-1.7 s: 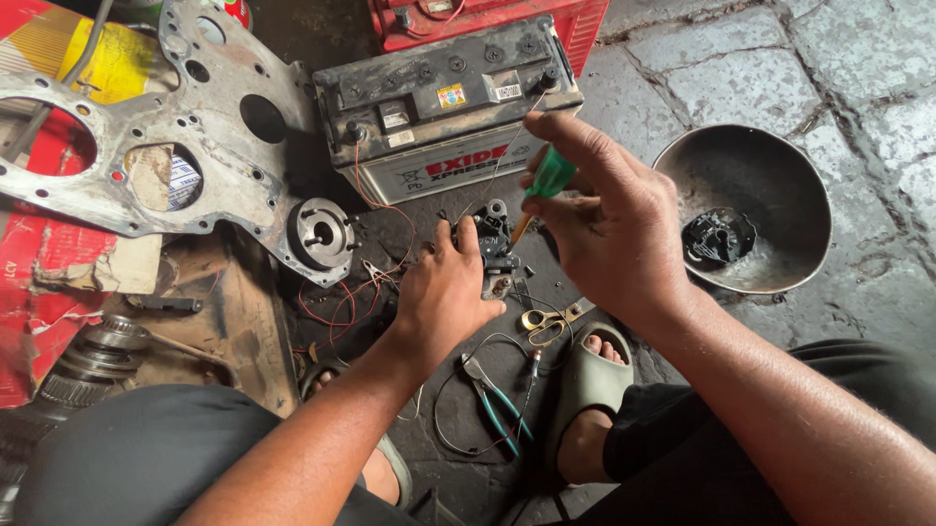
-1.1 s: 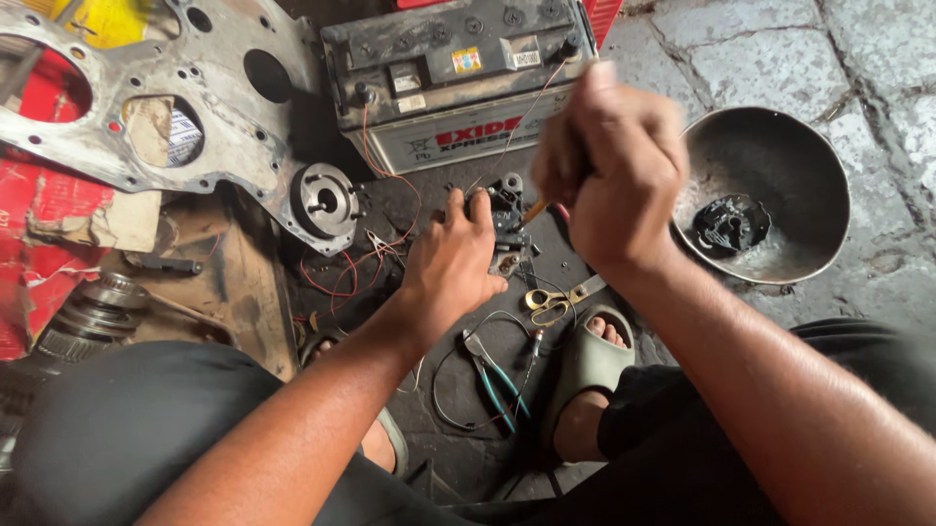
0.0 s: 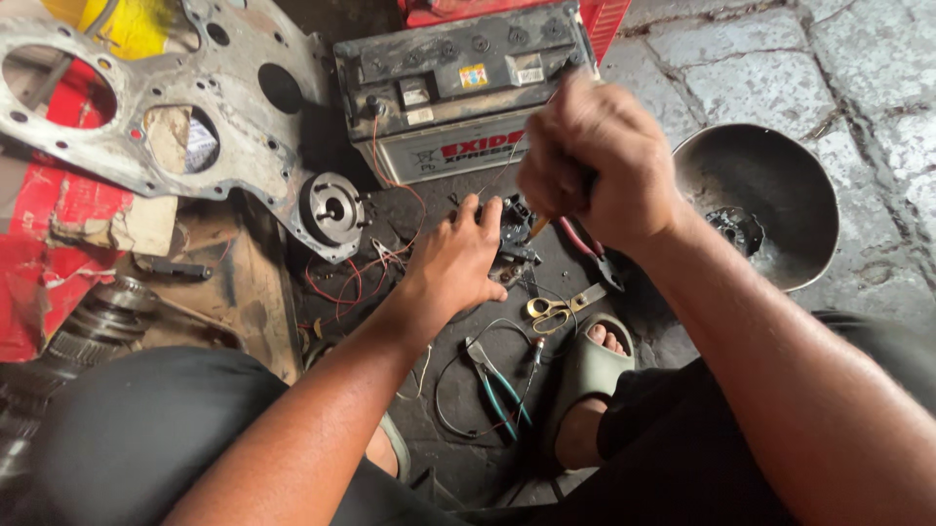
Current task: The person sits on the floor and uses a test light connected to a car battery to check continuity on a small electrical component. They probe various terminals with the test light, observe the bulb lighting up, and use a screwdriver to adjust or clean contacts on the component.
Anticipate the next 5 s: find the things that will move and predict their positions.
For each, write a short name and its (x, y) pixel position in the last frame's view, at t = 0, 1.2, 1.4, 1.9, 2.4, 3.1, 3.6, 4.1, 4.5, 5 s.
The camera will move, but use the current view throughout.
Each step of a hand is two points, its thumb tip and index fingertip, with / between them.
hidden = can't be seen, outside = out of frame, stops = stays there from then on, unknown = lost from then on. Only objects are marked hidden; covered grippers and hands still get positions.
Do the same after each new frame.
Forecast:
green-handled screwdriver: (541, 221) (541, 198) (553, 196) (549, 187) (566, 194) (557, 200) (559, 199) (561, 189) (555, 201) (553, 208)
left hand: (503, 298)/(490, 202) (545, 226)/(557, 205) (555, 230)/(535, 209) (553, 232)/(534, 205) (552, 231)/(544, 203) (545, 228)/(552, 207) (555, 231)/(553, 202) (548, 226)/(554, 206) (556, 234)/(563, 204) (535, 244)/(538, 224)
right hand: (567, 57)/(565, 145) (555, 187)/(519, 165) (558, 177)/(547, 123) (555, 162)/(565, 128) (560, 172)/(564, 139) (583, 196)/(554, 166) (581, 186)/(553, 148) (579, 191)/(559, 145) (560, 213)/(535, 171) (587, 249)/(540, 214)

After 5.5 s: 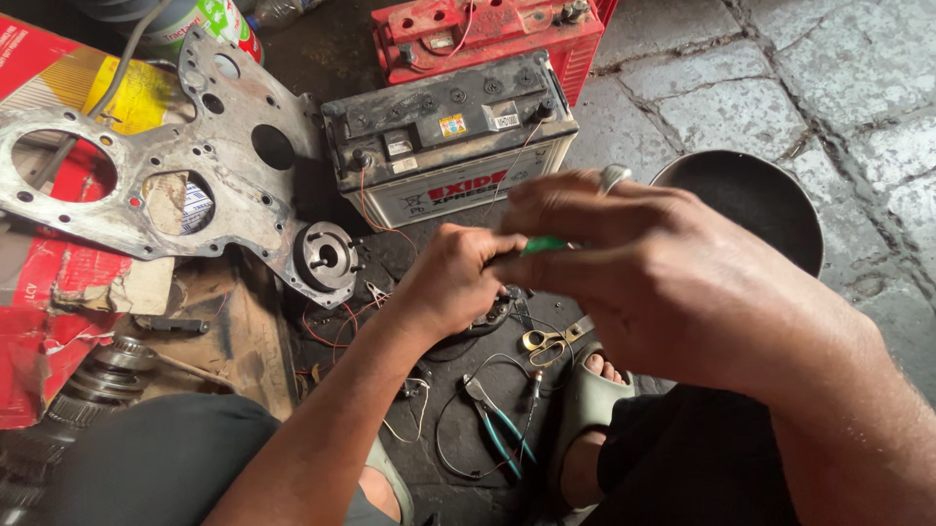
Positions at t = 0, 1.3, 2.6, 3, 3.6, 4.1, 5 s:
green-handled screwdriver: (538, 247) (463, 204) (426, 162) (423, 164) (347, 215) (324, 249) (345, 322)
black alternator voltage regulator: (497, 281) (497, 281) (497, 281) (497, 281) (497, 281) (497, 281) (561, 211)
left hand: (521, 267)/(533, 243) (506, 247)/(492, 229) (482, 213)/(462, 202) (470, 219)/(453, 211) (392, 254)/(392, 264) (374, 255)/(374, 261) (406, 310)/(400, 304)
right hand: (582, 293)/(509, 248) (535, 306)/(508, 270) (523, 302)/(527, 285) (571, 260)/(571, 257) (532, 293)/(541, 287) (508, 297)/(492, 209) (568, 260)/(567, 156)

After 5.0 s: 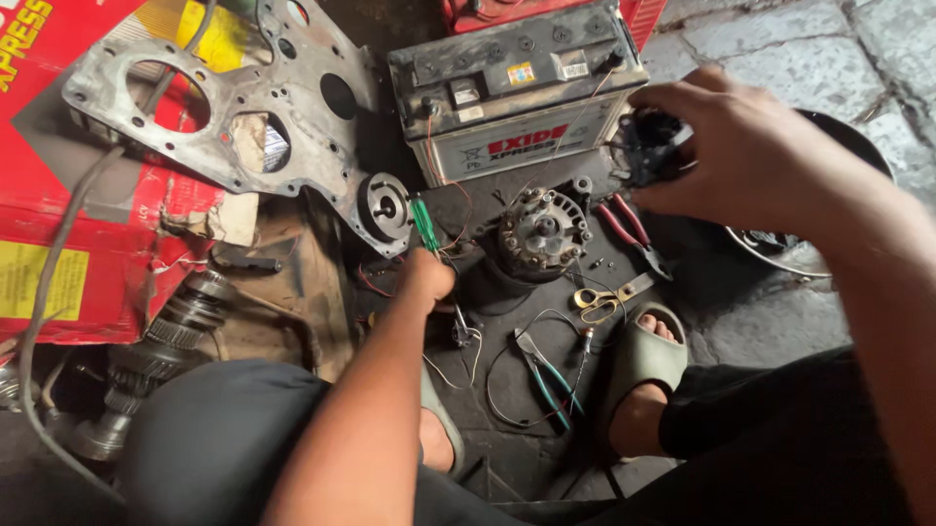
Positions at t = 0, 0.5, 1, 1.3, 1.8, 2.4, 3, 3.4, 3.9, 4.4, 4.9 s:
green-handled screwdriver: (433, 251) (491, 268) (521, 261) stops
black alternator voltage regulator: (651, 148) (655, 188) (618, 164) (614, 157) (567, 123) (570, 130) (614, 80) (581, 107) (574, 113) (563, 114) (546, 135)
short white wire: (450, 380) (450, 380) (474, 354) (437, 369) (446, 280) hidden hidden hidden hidden hidden hidden
left hand: (452, 270)/(445, 264) (493, 313)/(485, 310) (469, 331)/(457, 349) (440, 324)/(445, 328) (432, 195)/(436, 202) (508, 164)/(522, 160) (529, 156)/(553, 149) (532, 159)/(557, 144) (520, 163)/(544, 143) (526, 157)/(533, 150) (512, 156)/(522, 153)
right hand: (636, 211)/(641, 105) (646, 245)/(633, 134) (613, 222)/(590, 105) (610, 213)/(585, 103) (548, 203)/(543, 52) (559, 197)/(570, 79) (649, 93)/(642, 83) (621, 113)/(614, 106) (609, 117)/(599, 124) (593, 124)/(597, 128) (566, 138)/(577, 151)

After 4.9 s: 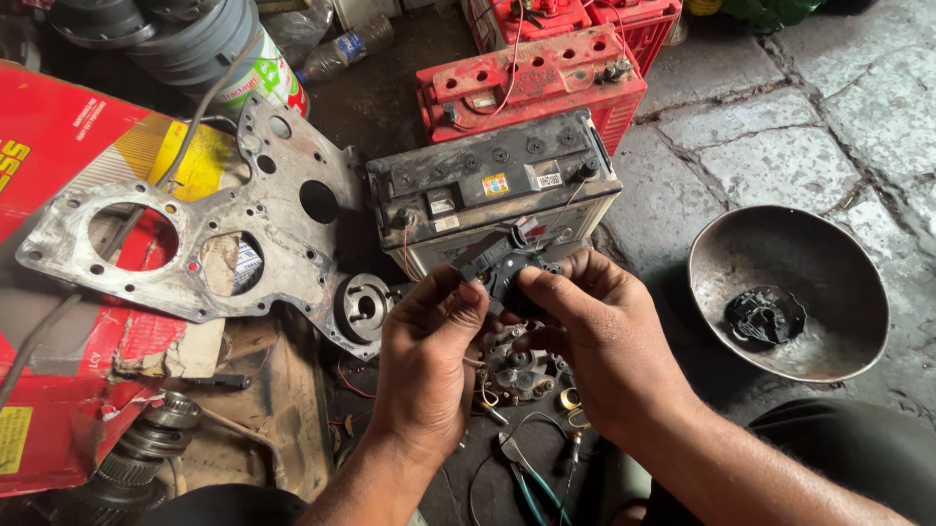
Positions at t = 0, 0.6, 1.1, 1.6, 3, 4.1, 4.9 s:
black alternator voltage regulator: (510, 273) (404, 222) (391, 242) (460, 227) (510, 326) stops
test light bulb with wire leads: (575, 451) (575, 451) (576, 453) (589, 443) (690, 293) (737, 300) (753, 295)
short white wire: hidden (415, 337) (396, 371) (440, 357) (530, 428) stops
left hand: (478, 287)/(490, 281) (340, 209)/(366, 223) (313, 242)/(343, 262) (402, 233)/(418, 233) (458, 323)/(492, 314) (464, 323)/(492, 321) (468, 325)/(498, 320)
right hand: (533, 268)/(546, 279) (695, 187)/(687, 198) (554, 472)/(578, 471) (561, 418)/(553, 432) (590, 276)/(611, 262) (583, 279)/(597, 265) (585, 282)/(600, 272)

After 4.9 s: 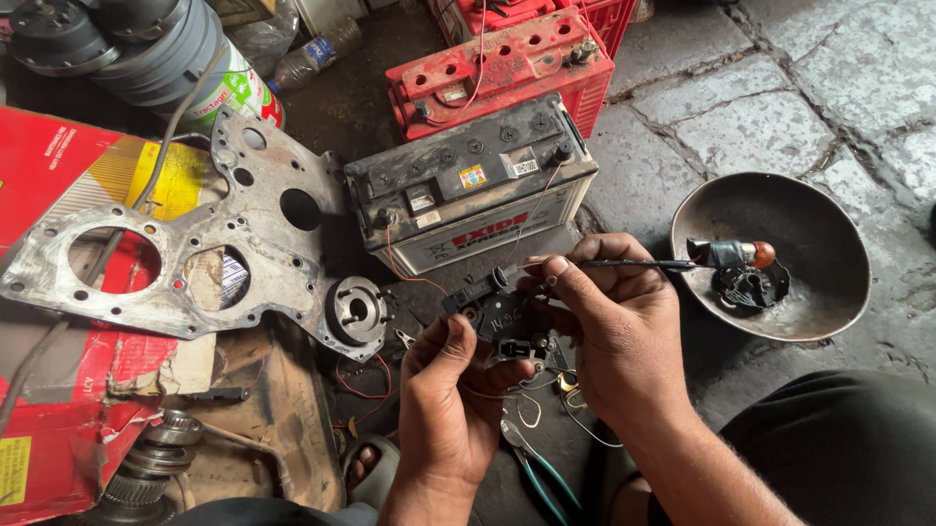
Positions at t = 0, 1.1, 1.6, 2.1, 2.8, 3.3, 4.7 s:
test light bulb with wire leads: (699, 257) (695, 269) (694, 283) (691, 272) (690, 274) (688, 273) (687, 267)
left hand: (455, 316)/(485, 308) (452, 316)/(480, 312) (449, 316)/(479, 310) (451, 316)/(475, 317) (452, 318)/(472, 325) (451, 313)/(471, 320) (446, 309)/(475, 296)

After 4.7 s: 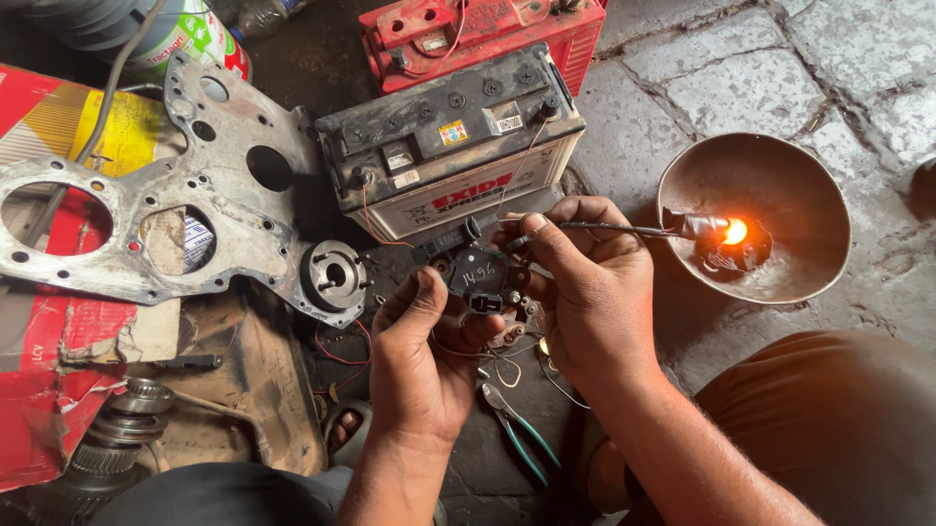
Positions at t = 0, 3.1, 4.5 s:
test light bulb with wire leads: (674, 226) (642, 232) (686, 239)
left hand: (424, 271)/(455, 258) (419, 258)/(445, 246) (431, 280)/(459, 284)
right hand: (537, 227)/(551, 218) (526, 193)/(534, 188) (553, 232)/(565, 224)

